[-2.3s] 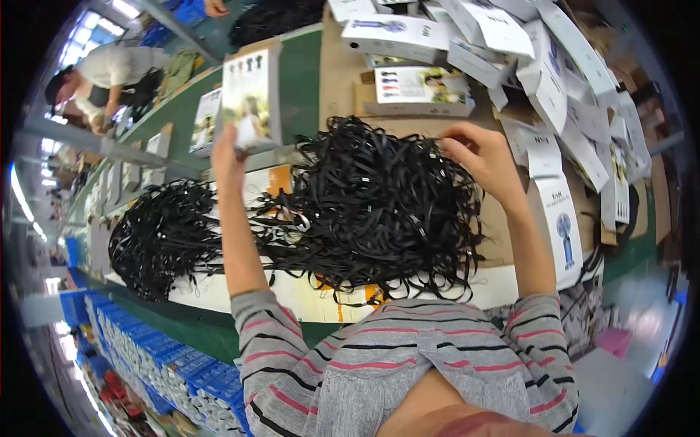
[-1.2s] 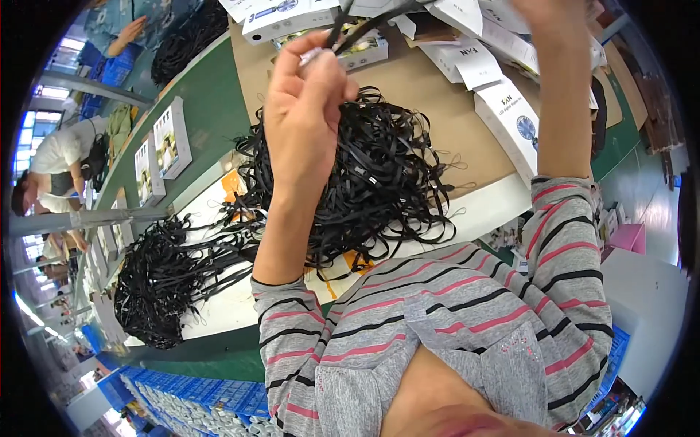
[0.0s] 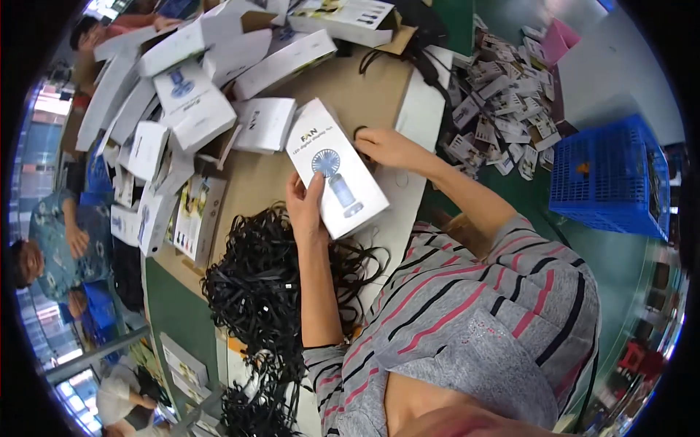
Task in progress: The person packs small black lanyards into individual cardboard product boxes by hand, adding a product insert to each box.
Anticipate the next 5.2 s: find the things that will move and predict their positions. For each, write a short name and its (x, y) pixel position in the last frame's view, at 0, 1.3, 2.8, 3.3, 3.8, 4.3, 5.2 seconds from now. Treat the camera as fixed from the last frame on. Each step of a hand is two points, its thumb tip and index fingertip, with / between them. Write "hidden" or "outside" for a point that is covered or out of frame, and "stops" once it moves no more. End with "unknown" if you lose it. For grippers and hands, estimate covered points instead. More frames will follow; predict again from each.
white fan product box: (335, 170) hidden (165, 386) stops
white fan product box: (260, 125) (260, 125) (260, 125) (260, 125) (260, 125) (229, 161) (261, 234)
black lanyard: (361, 140) (206, 174) hidden hidden hidden hidden hidden
black lanyard: hidden hidden (196, 275) (184, 280) (260, 147) (292, 112) (289, 185)
right hand: (358, 144)/(364, 151) (152, 116)/(141, 128) (157, 268)/(158, 269) (211, 296)/(209, 289) (214, 145)/(242, 159) (277, 139)/(262, 117) (287, 230)/(273, 197)

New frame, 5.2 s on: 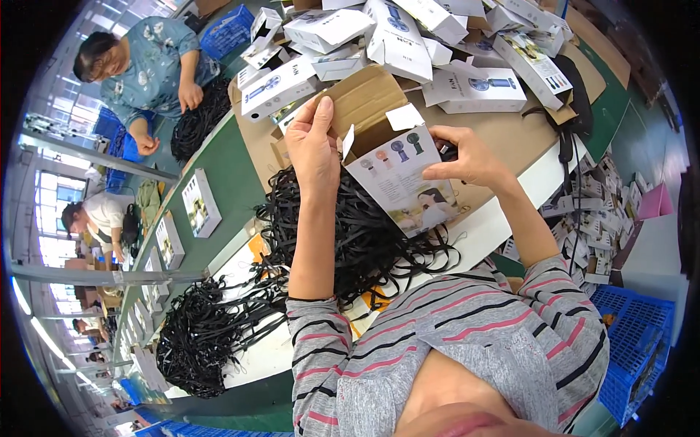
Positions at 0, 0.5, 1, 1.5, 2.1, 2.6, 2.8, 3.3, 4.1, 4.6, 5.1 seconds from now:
white fan product box: (396, 166) (490, 101) hidden hidden hidden hidden hidden hidden hidden hidden hidden
white fan product box: (479, 88) (479, 88) (469, 88) (484, 94) (368, 234) (401, 243) (398, 252) (394, 251) (406, 257) (394, 243) (382, 234)
black lanyard: (445, 149) (475, 111) (495, 84) (588, 118) (418, 140) (358, 178) hidden hidden hidden hidden hidden
left hand: (322, 99)/(330, 94) (329, 108)/(349, 105) (378, 119)/(387, 119) (370, 115)/(374, 107) (302, 198)/(290, 195) (342, 213)/(327, 207) (335, 224)/(319, 220) (327, 238)/(312, 235) (337, 246)/(333, 240) (384, 263)/(340, 228) (364, 283)/(347, 243)
right hand: (424, 178)/(419, 149) (546, 102)/(532, 94) (479, 84)/(486, 68) (557, 103)/(563, 94) (399, 148)/(383, 145) (329, 90)/(319, 112) (345, 232)/(340, 222) (404, 217)/(386, 220) (416, 224)/(403, 225) (409, 201)/(396, 196) (380, 213)/(369, 177)

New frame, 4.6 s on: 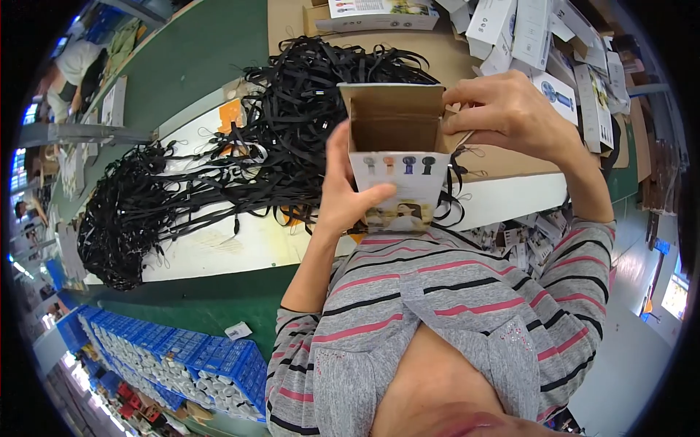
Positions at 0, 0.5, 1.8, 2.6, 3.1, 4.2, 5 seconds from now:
white fan product box: (398, 169) (396, 157) (133, 93) stops
black lanyard: hidden hidden hidden (299, 6) hidden (483, 51) outside
left hand: (396, 188)/(356, 126) (373, 203)/(361, 146) (213, 27)/(214, 27) (350, 33)/(337, 16) unknown
right hand: (468, 139)/(462, 126) (450, 135)/(455, 91) (349, 46)/(358, 46) outside unknown

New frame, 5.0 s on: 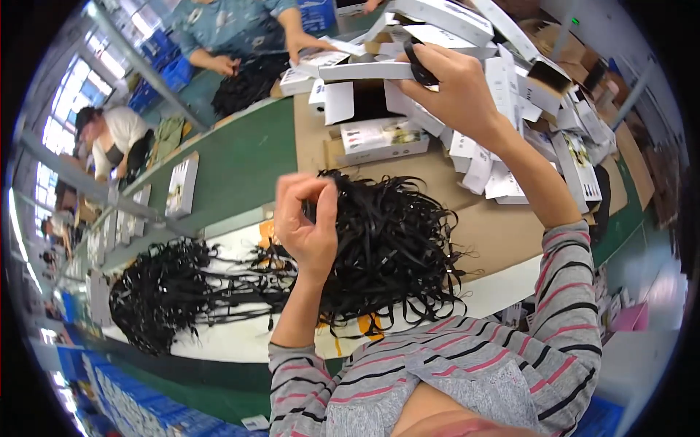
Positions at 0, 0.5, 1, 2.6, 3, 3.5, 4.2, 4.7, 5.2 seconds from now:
white fan product box: (370, 93) (340, 253) (338, 232) (384, 218) (365, 214) (206, 165) (201, 185) stops
black lanyard: (419, 66) (394, 141) (418, 150) hidden hidden hidden hidden hidden hidden
black lanyard: hidden hidden hidden hidden hidden hidden (428, 178) (452, 169) (378, 155)
left hand: (335, 188)/(329, 184) (316, 209)/(320, 190) (305, 204)/(299, 187) (393, 238)/(356, 184) (375, 262)/(346, 227) (179, 170)/(184, 174) (391, 187)/(393, 178) (404, 125)/(375, 68) (361, 90)/(370, 93)
right hand: (400, 85)/(407, 61) (370, 157)/(378, 164) (386, 170)/(391, 169) (405, 247)/(385, 220) (415, 182)/(405, 171) (407, 185)/(413, 177) (433, 175)/(435, 161) unknown

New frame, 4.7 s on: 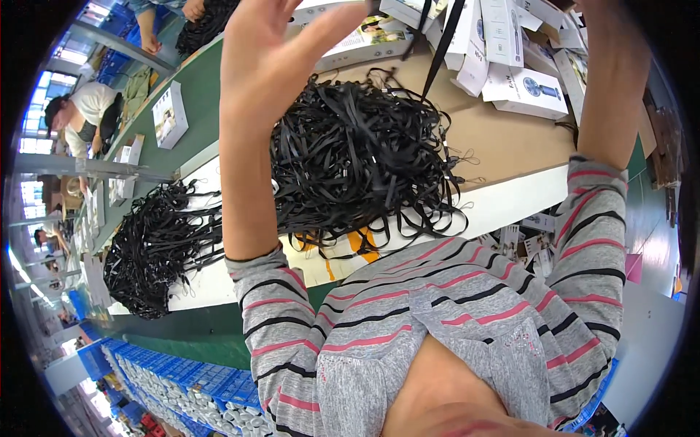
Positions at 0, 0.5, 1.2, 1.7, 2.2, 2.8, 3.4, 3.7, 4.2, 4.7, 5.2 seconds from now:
white fan product box: hidden hidden hidden (513, 26) (412, 100) (398, 84) (386, 104) (381, 96) (277, 65) (219, 75) (194, 90)
black lanyard: (440, 38) (343, 35) (497, 71) (563, 73) hidden hidden (415, 29) hidden hidden hidden hidden
left hand: outside outside (467, 83)/(467, 69) (459, 20)/(479, 9) (343, 42)/(337, 25) (364, 87)/(376, 52) (384, 118)/(366, 56) (387, 125)/(367, 60) (281, 95)/(259, 81) (209, 95)/(212, 95) (348, 41)/(362, 19)

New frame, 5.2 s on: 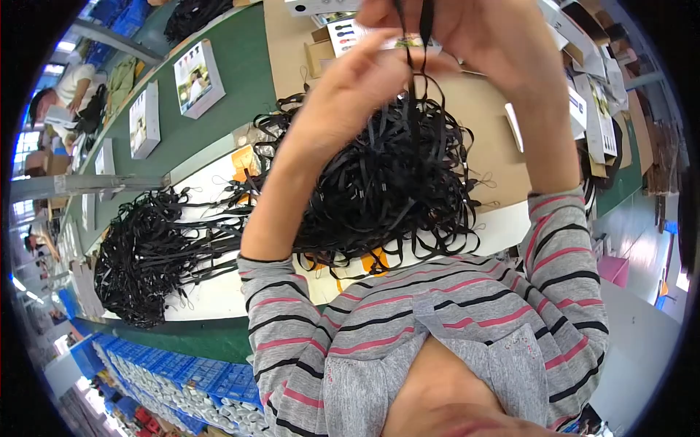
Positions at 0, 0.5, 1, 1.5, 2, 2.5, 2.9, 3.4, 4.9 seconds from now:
white fan product box: (516, 129) (516, 129) (516, 129) (545, 118) (475, 133) (473, 135) (475, 132) (461, 128) (197, 66)
black lanyard: (421, 31) (455, 41) (546, 126) (619, 180) (648, 140) (477, 86) hidden hidden hidden
left hand: (417, 57)/(431, 29) outside (507, 129)/(500, 122) (524, 87)/(535, 84) (477, 56)/(466, 53) (451, 44)/(452, 45) (454, 43)/(453, 44) (474, 102)/(422, 26) (165, 83)/(171, 82)
right hand: outside (440, 52)/(423, 53) (588, 119)/(578, 139) (651, 143)/(642, 167) unknown

